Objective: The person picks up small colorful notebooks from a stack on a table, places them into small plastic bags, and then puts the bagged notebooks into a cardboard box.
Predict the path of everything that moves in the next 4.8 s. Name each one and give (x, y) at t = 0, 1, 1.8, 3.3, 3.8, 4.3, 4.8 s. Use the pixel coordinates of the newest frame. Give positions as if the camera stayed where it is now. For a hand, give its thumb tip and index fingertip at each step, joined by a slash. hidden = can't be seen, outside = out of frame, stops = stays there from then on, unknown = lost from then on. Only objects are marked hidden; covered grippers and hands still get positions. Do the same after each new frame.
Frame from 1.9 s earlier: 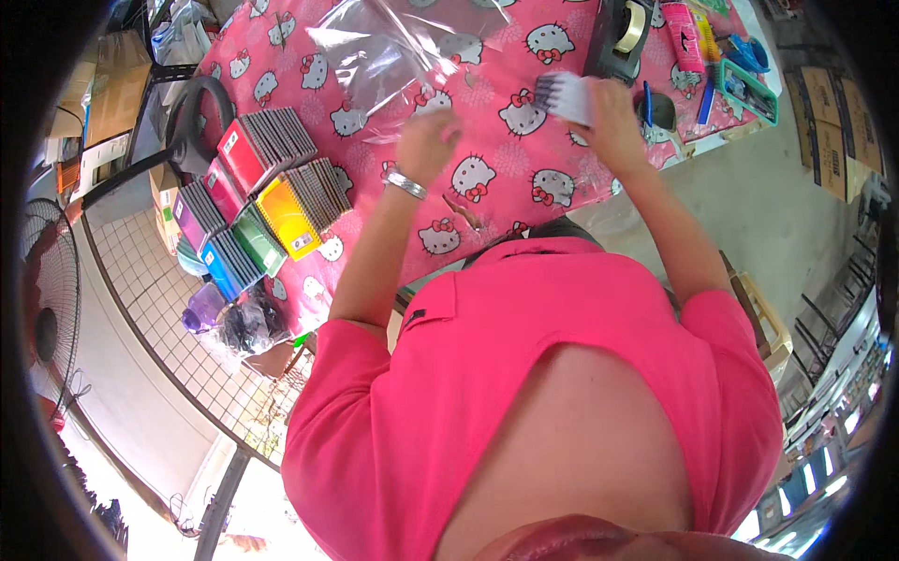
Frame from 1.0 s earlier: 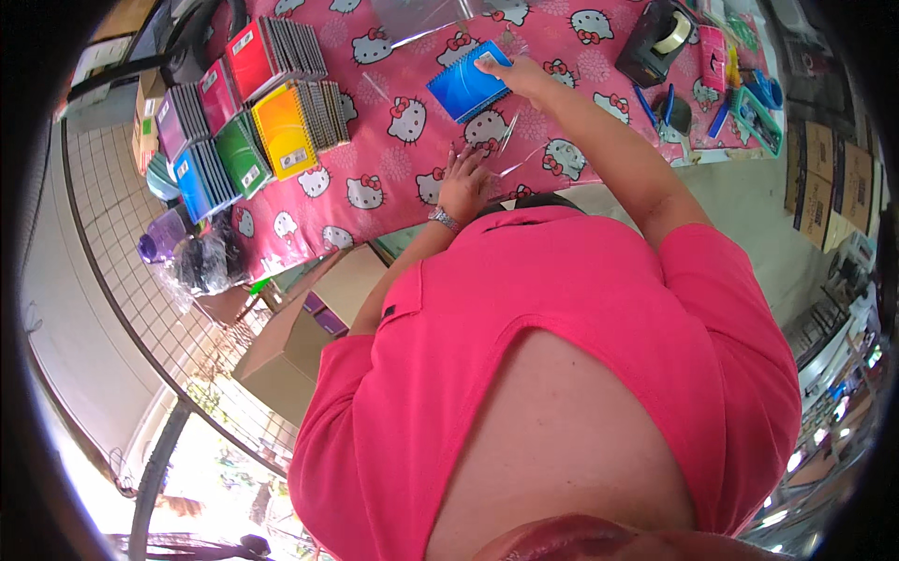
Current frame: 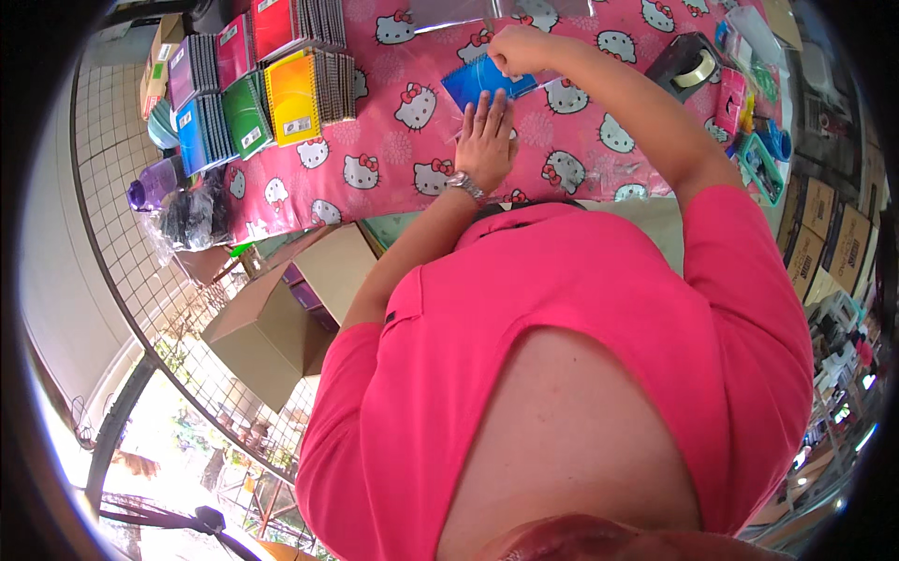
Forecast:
bundle of small spiral notebooks with blue cover: (486, 83) (477, 89) (499, 85) (477, 83) (485, 83) (494, 96) (495, 103)
left hand: (516, 140)/(507, 102) (453, 88)/(451, 76) (485, 92)/(485, 72) (490, 115)/(476, 88) (501, 128)/(484, 97) (481, 100)/(464, 90) (463, 101)/(478, 84)
right hand: (507, 70)/(508, 66) (497, 86)/(486, 73) (527, 60)/(523, 48) (494, 84)/(498, 81) (504, 77)/(518, 60) (502, 106)/(531, 119) (518, 100)/(507, 82)

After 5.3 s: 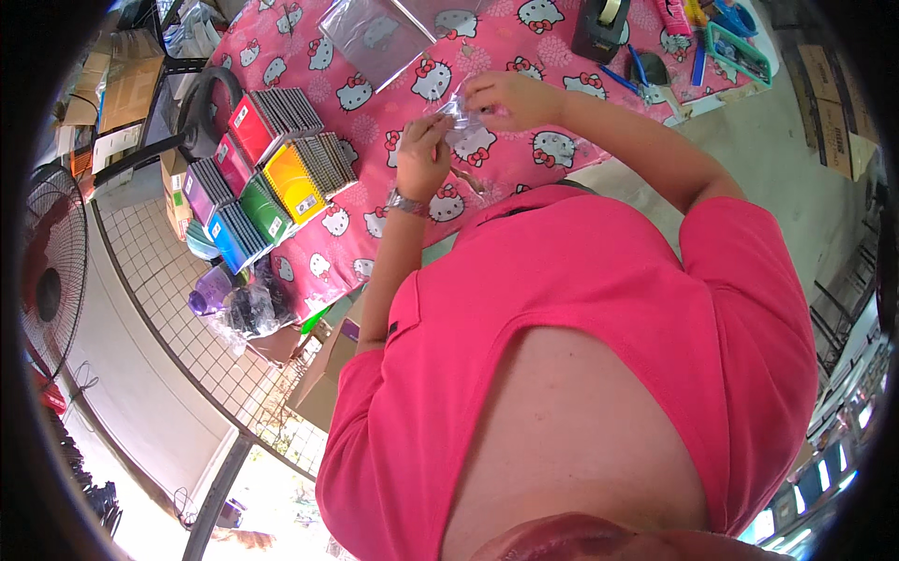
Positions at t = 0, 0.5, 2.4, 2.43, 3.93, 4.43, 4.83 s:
right hand: (486, 123)/(473, 113) (464, 114)/(470, 110) (483, 120)/(472, 88) (483, 118)/(471, 89) (504, 82)/(509, 76) (603, 66)/(601, 67) (456, 110)/(468, 86)

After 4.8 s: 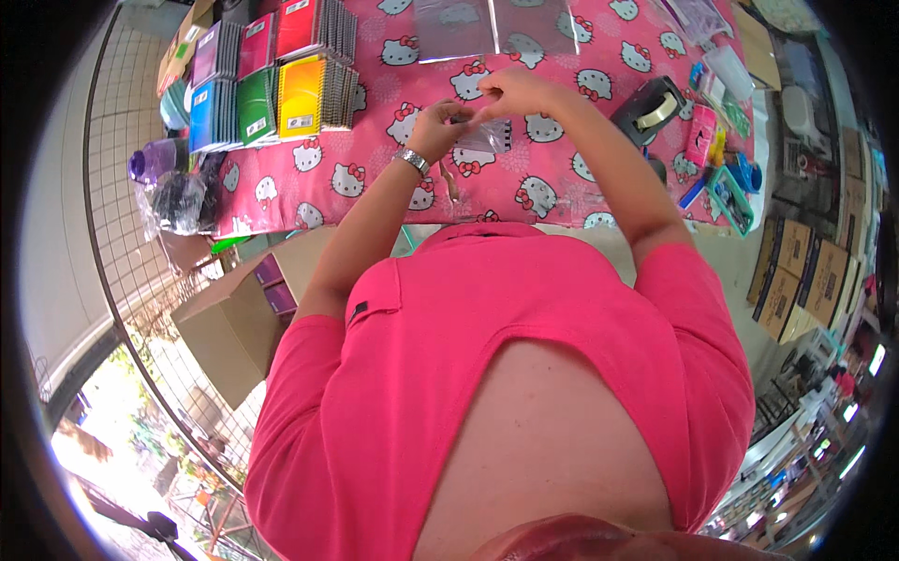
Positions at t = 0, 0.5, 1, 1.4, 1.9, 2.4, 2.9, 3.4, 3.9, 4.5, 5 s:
bundle of small spiral notebooks with blue cover: (482, 135) (461, 125) (270, 327) (296, 294) hidden hidden hidden hidden hidden hidden hidden
clear plastic wrapper: (482, 135) (461, 125) (270, 327) (296, 294) hidden hidden hidden hidden hidden hidden hidden
pink spiral notebooks: (256, 45) (256, 45) (256, 45) (256, 45) (256, 45) (254, 36) (209, 79) (185, 78) (279, 185) (334, 232) (327, 242)
purple spiral notebooks: (207, 53) (207, 53) (207, 53) (207, 53) (207, 53) (207, 53) (197, 48) (150, 51) (229, 162) (260, 194) (242, 202)
red spiral notebooks: (296, 25) (296, 25) (296, 25) (296, 25) (296, 25) (296, 25) (296, 25) (296, 25) (263, 44) (314, 209) (326, 229)
yellow spiral notebooks: (301, 97) (301, 97) (301, 97) (301, 97) (301, 97) (301, 97) (301, 97) (301, 97) (301, 97) (289, 122) (289, 207)
left hand: (471, 126)/(473, 114) (467, 152)/(435, 116) (257, 330)/(262, 312) (305, 262)/(314, 259) (260, 306)/(261, 311) (135, 112)/(136, 104) (195, 49)/(206, 51) (160, 78)/(177, 65) (243, 177)/(262, 157) (273, 211)/(292, 192) (265, 216)/(278, 199)
right hand: (481, 118)/(503, 104) (473, 153)/(474, 124) (322, 161)/(313, 157) (325, 106)/(323, 101) (274, 24)/(287, 8) (258, 19)/outside (215, 46)/(240, 19) (169, 60)/(191, 33) (257, 38)/(273, 15) (279, 112)/(272, 92) (260, 85)/(263, 54)

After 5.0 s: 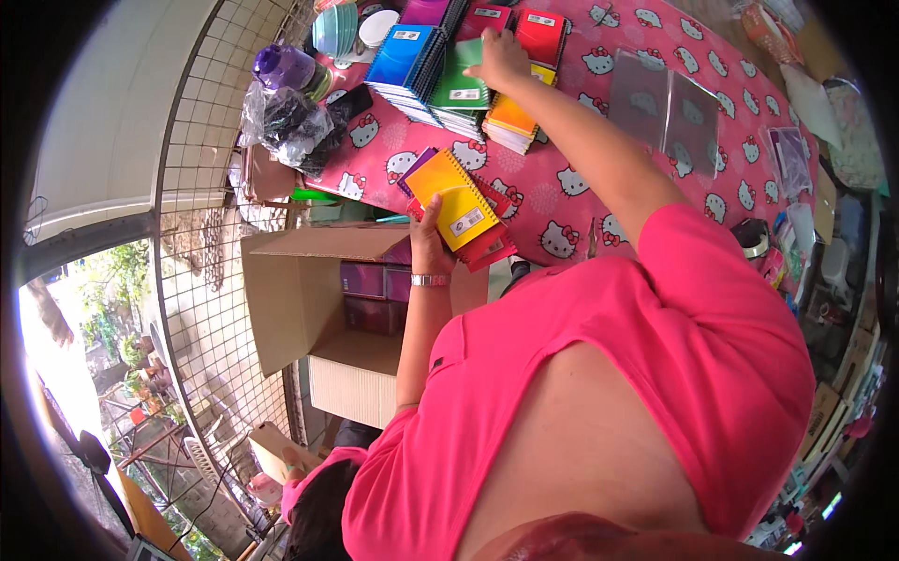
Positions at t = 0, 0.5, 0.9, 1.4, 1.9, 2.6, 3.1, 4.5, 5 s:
clear plastic wrapper: hidden hidden hidden hidden hidden hidden (657, 109) (636, 148) (607, 240)
pink spiral notebooks: (489, 252) (498, 248) (506, 245) hidden hidden hidden hidden hidden hidden
purple spiral notebooks: (414, 168) (436, 142) hidden hidden hidden hidden hidden hidden hidden
yellow spiral notebooks: (451, 199) (484, 207) (474, 194) hidden hidden hidden hidden hidden hidden
green spiral notebooks: (462, 76) (448, 190) (441, 198) (535, 141) hidden hidden hidden hidden hidden
stack of small spiral notebooks with blue cover: (400, 56) (388, 62) (404, 51) (589, 164) (604, 167) (602, 172) (601, 166) (733, 250) (648, 224)
left hand: (431, 195)/(443, 185) (403, 201)/(442, 181) (432, 204)/(446, 194) (571, 185)/(562, 161) (584, 192)/(582, 154) (584, 191)/(593, 179) (589, 183)/(594, 160) (611, 232)/(619, 232) (579, 268)/(585, 269)
right hand: (466, 65)/(482, 38) (377, 69)/(399, 48) (401, 50)/(427, 31) (591, 199)/(588, 159) (602, 194)/(629, 152) (595, 192)/(633, 155) (597, 186)/(619, 153) (727, 249)/(747, 257) (663, 222)/(650, 245)

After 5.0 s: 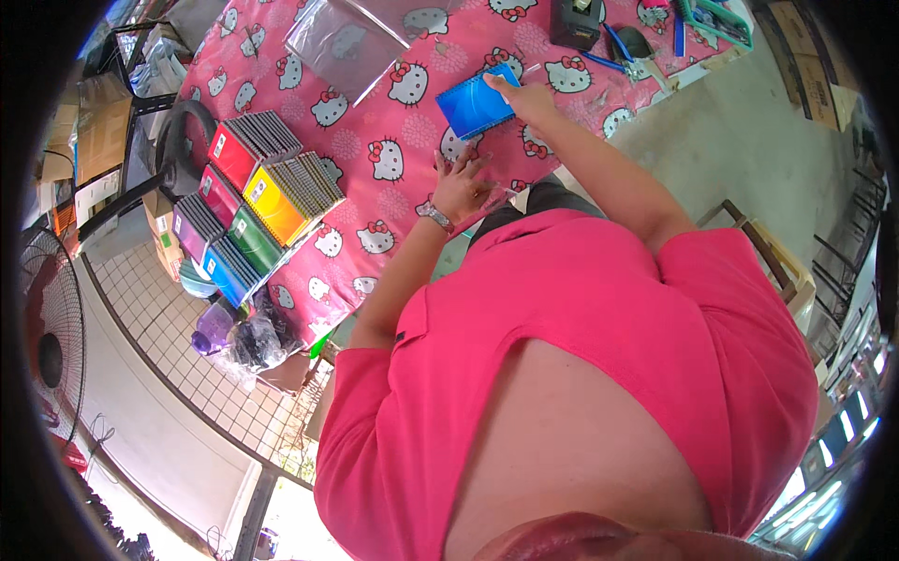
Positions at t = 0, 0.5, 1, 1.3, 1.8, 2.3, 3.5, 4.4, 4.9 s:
clear plastic wrapper: (485, 137) (481, 137) (482, 136) (471, 120) (480, 104) (478, 100) (479, 106) (490, 95) (480, 86)
left hand: (486, 194)/(493, 187) (491, 192)/(494, 185) (474, 172)/(479, 162) (436, 136)/(442, 131) (516, 157)/(502, 118) (521, 163)/(505, 123) (467, 105)/(456, 74) (477, 108)/(470, 95) (479, 116)/(469, 114)
right hand: (487, 79)/(510, 103) (471, 78)/(506, 79) (484, 112)/(496, 63) (506, 103)/(504, 97) (486, 83)/(483, 79) (448, 78)/(464, 84) (489, 103)/(470, 80) (528, 131)/(521, 106) (501, 144)/(494, 108)

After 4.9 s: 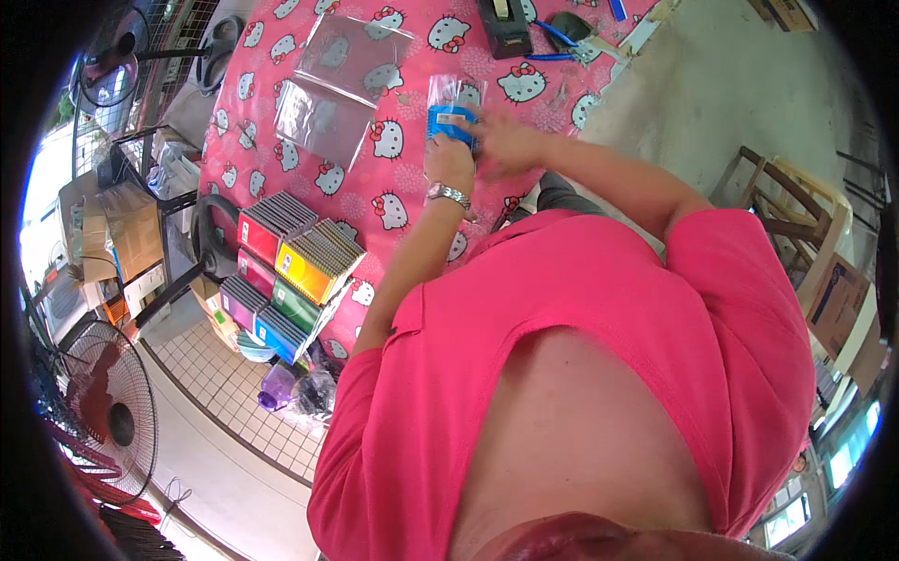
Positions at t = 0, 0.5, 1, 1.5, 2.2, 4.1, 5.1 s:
clear plastic wrapper: (454, 119) (446, 140) (439, 148) (440, 144) (435, 171) (438, 172) (427, 178)
stack of small spiral notebooks with blue cover: (451, 132) (445, 141) (444, 147) (445, 143) (441, 175) (441, 174) (430, 183)
left hand: (460, 148)/(452, 149) (451, 166)/(439, 142) (445, 171)/(441, 152) (471, 178)/(450, 151) (430, 188)/(424, 164) (436, 185)/(418, 174) (433, 202)/(402, 186)
right hand: (483, 169)/(468, 138) (529, 42)/(527, 47) (453, 153)/(458, 139) (454, 123)/(444, 101) (448, 158)/(429, 152) (424, 166)/(426, 142) (465, 181)/(417, 148)

